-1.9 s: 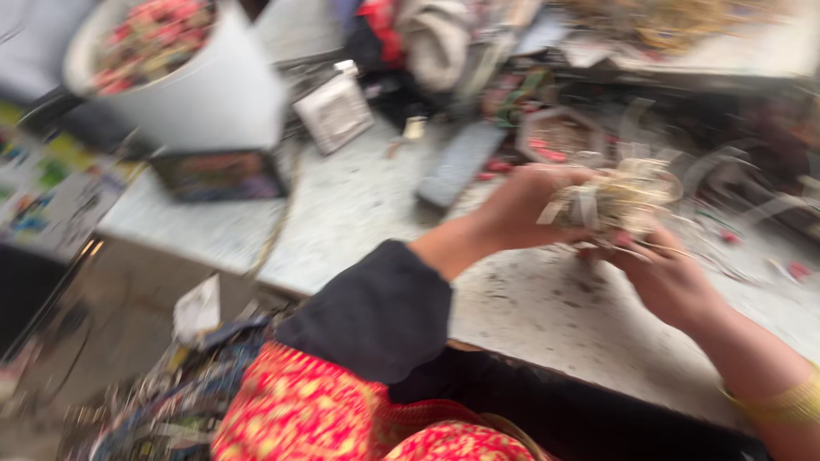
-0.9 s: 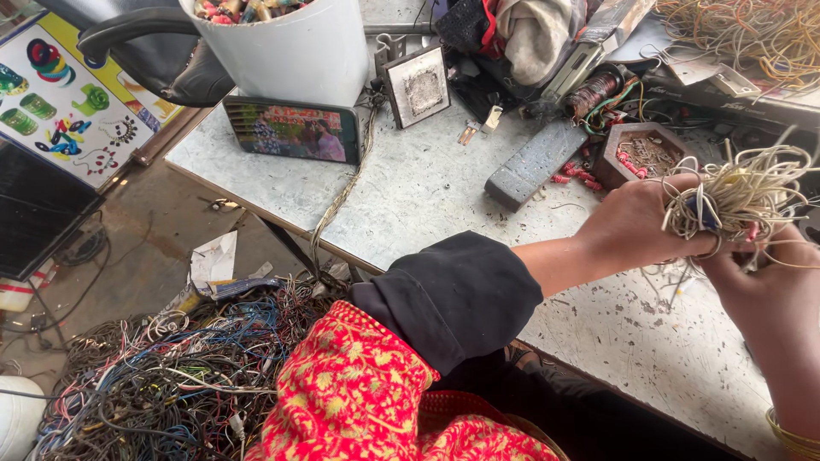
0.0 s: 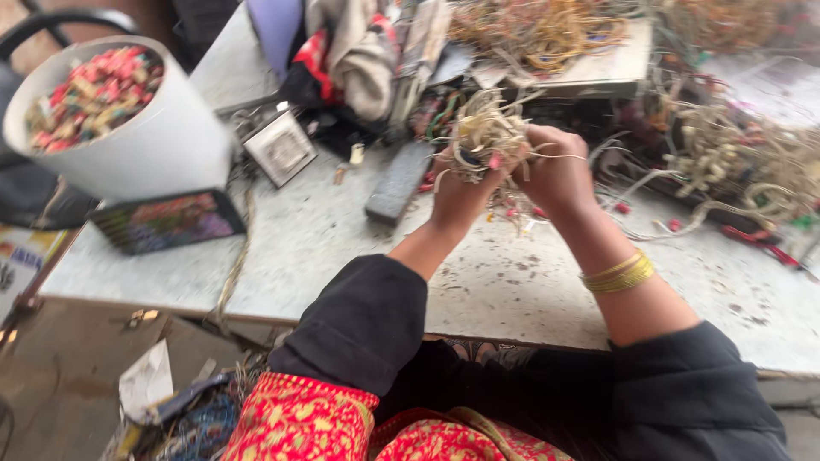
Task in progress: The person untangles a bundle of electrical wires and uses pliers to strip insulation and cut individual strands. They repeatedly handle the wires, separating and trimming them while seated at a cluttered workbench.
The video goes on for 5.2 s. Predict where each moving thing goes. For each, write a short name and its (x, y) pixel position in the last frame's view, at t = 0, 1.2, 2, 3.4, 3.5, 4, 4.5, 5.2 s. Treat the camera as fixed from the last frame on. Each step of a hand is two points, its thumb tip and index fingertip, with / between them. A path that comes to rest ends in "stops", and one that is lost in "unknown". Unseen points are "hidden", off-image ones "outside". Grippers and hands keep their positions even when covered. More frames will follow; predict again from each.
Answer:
bundle of off-white wires: (488, 143) (444, 125) (478, 142) (493, 135) (489, 133) (460, 125) (491, 140) (495, 154)
metal pliers: (618, 156) (524, 165) (542, 141) (533, 146) (530, 147) (538, 146) (547, 138) (544, 130)
left hand: (518, 158)/(508, 142) (471, 121)/(460, 105) (496, 161)/(492, 140) (503, 148)/(500, 126) (503, 145)/(497, 123) (491, 131)/(486, 115) (508, 163)/(506, 142) (509, 177)/(510, 151)
right hand: (506, 153)/(507, 137) (515, 182)/(493, 178) (522, 164)/(512, 154) (517, 170)/(517, 172) (518, 172)/(514, 170) (524, 167)/(509, 153) (531, 159)/(518, 148) (524, 161)/(520, 148)

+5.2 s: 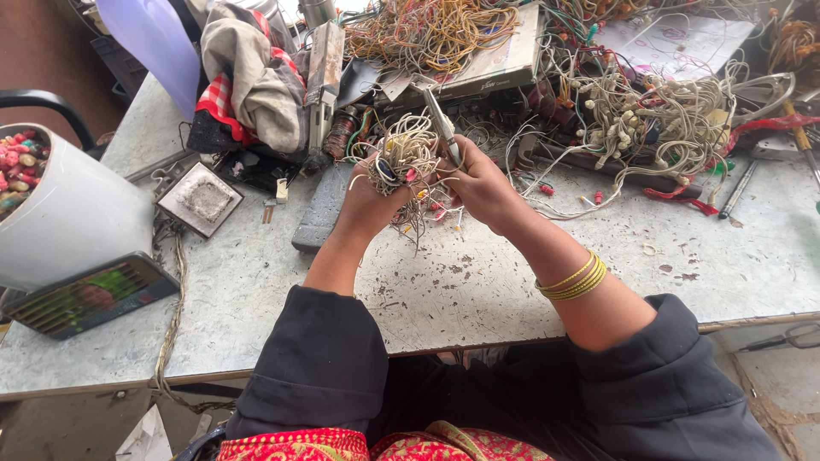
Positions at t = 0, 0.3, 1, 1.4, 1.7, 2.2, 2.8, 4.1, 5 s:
bundle of off-white wires: (405, 164) (420, 177) (369, 148) (376, 145) (364, 144) (371, 140) (266, 138) (351, 148) (401, 156)
metal pliers: (445, 132) (463, 111) (436, 148) (428, 153) (432, 159) (437, 162) (545, 116) (580, 145) (580, 145)
left hand: (423, 183)/(419, 158) (434, 199)/(432, 173) (399, 149)/(390, 131) (406, 154)/(401, 135) (396, 149)/(387, 128) (394, 151)/(379, 131) (290, 124)/(266, 105) (372, 140)/(367, 123) (431, 173)/(424, 137)
right hand: (439, 164)/(435, 151) (451, 142)/(448, 138) (433, 176)/(429, 180) (426, 181)/(421, 173) (434, 187)/(428, 180) (442, 184)/(435, 152) (548, 138)/(552, 134) (483, 122)/(482, 115) (435, 168)/(436, 151)

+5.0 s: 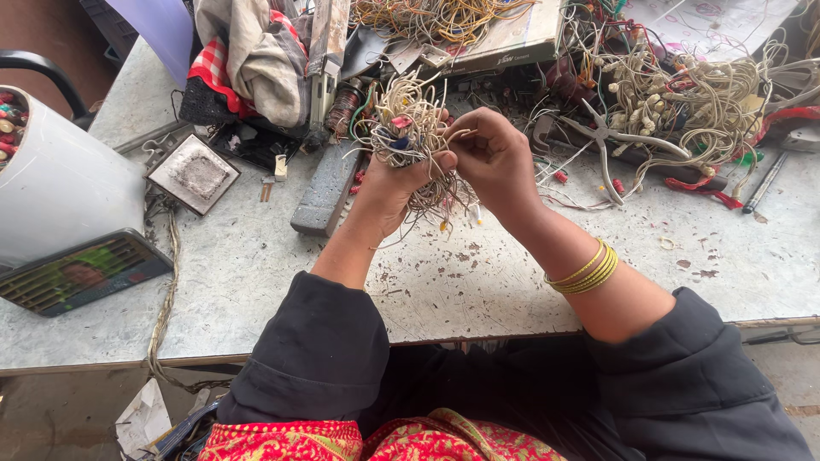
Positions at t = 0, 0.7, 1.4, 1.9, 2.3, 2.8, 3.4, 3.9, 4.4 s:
bundle of off-white wires: (413, 138) (398, 141) (384, 134) (383, 131) (418, 135) (437, 126) (435, 121) (449, 129) (349, 110)
left hand: (444, 158)/(438, 118) (430, 156)/(433, 130) (410, 131)/(408, 104) (391, 126)/(393, 109) (424, 141)/(448, 130) (455, 141)/(462, 123) (468, 141)/(466, 122) (476, 151)/(480, 128) (361, 96)/(365, 76)
right hand: (447, 152)/(450, 135) (443, 189)/(419, 160) (435, 235)/(430, 227) (447, 164)/(437, 153) (465, 165)/(459, 128) (456, 129)/(490, 110) (474, 135)/(471, 122) (471, 133)/(476, 112) (488, 139)/(483, 141)

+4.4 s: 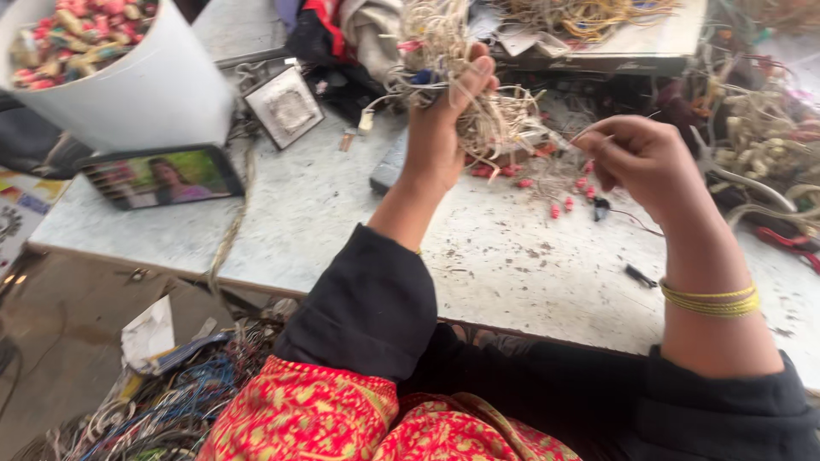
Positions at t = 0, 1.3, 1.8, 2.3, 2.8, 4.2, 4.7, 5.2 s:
bundle of off-white wires: (461, 83) (534, 113) (547, 127) (551, 134) (561, 184) (520, 136) (515, 132) (483, 111)
left hand: (482, 72)/(484, 53) (555, 130)/(561, 122) (572, 155)/(584, 134) (576, 158)/(582, 138) (581, 190)/(583, 133) (548, 148)/(548, 120) (542, 139)/(545, 118) (506, 119)/(513, 118)
right hand: (585, 147)/(576, 148) (571, 141)/(578, 113) (586, 139)/(576, 131) (586, 137)/(581, 126) (541, 177)/(545, 173) (551, 145)/(550, 118) (539, 152)/(544, 134) (596, 133)/(588, 119)

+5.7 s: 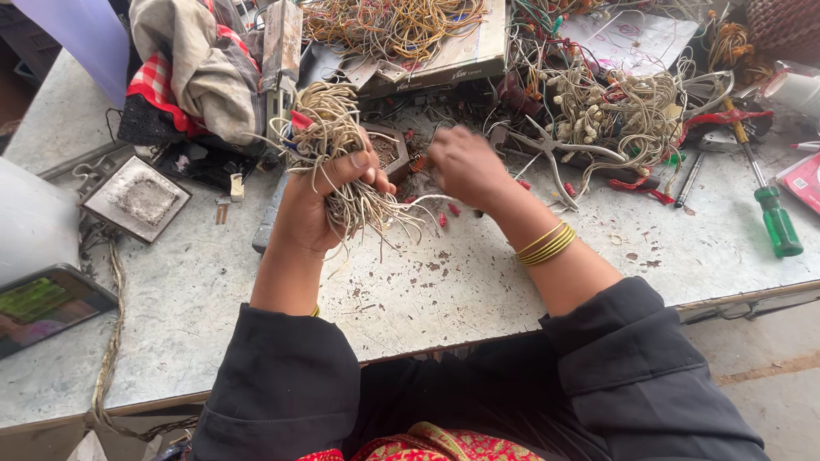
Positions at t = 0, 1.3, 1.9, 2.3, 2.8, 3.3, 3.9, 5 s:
bundle of off-white wires: (340, 154) (297, 139) (252, 134) (253, 132) (242, 130) (253, 136) (407, 182) (365, 133)
left hand: (361, 159)/(366, 149) (301, 124)/(308, 97) (245, 113)/(252, 89) (250, 112)/(252, 90) (248, 108)/(255, 104) (259, 114)/(257, 99) (423, 208)/(413, 145) (386, 147)/(382, 128)
right hand: (434, 164)/(435, 161) (349, 118)/(357, 116) (429, 114)/(426, 113) (441, 114)/(435, 115) (488, 170)/(492, 164) (492, 381)/(489, 380) (430, 187)/(435, 171) (432, 123)/(429, 124)

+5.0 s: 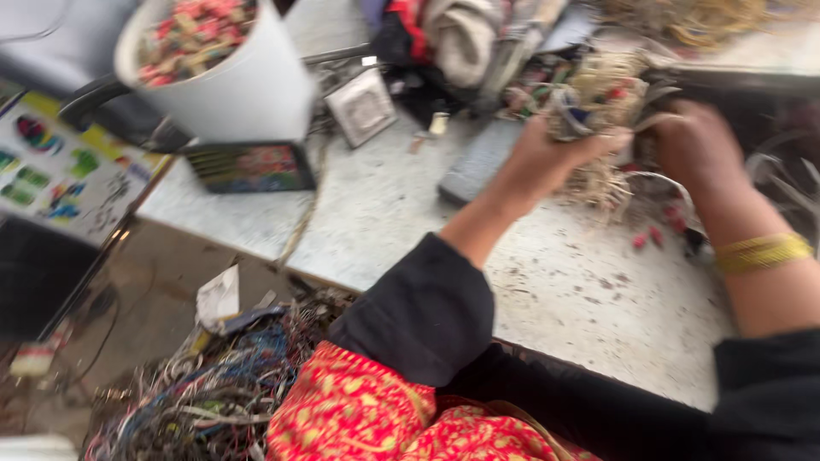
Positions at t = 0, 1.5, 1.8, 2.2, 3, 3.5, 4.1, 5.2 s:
bundle of off-white wires: (596, 122) (554, 120) (547, 118) (557, 121) (575, 127) (550, 121) (559, 120) (559, 124)
left hand: (615, 144)/(616, 121) (582, 114)/(595, 108) (568, 106)/(573, 108) (580, 113)/(580, 117) (601, 133)/(599, 122) (568, 109)/(563, 98) (581, 114)/(579, 109) (581, 117)/(580, 115)
right hand: (656, 131)/(651, 130) (611, 152)/(613, 110) (664, 153)/(679, 142) (680, 141)/(688, 138) (603, 142)/(613, 131) (726, 129)/(703, 127) (777, 130)/(769, 128) (753, 158)/(752, 149)

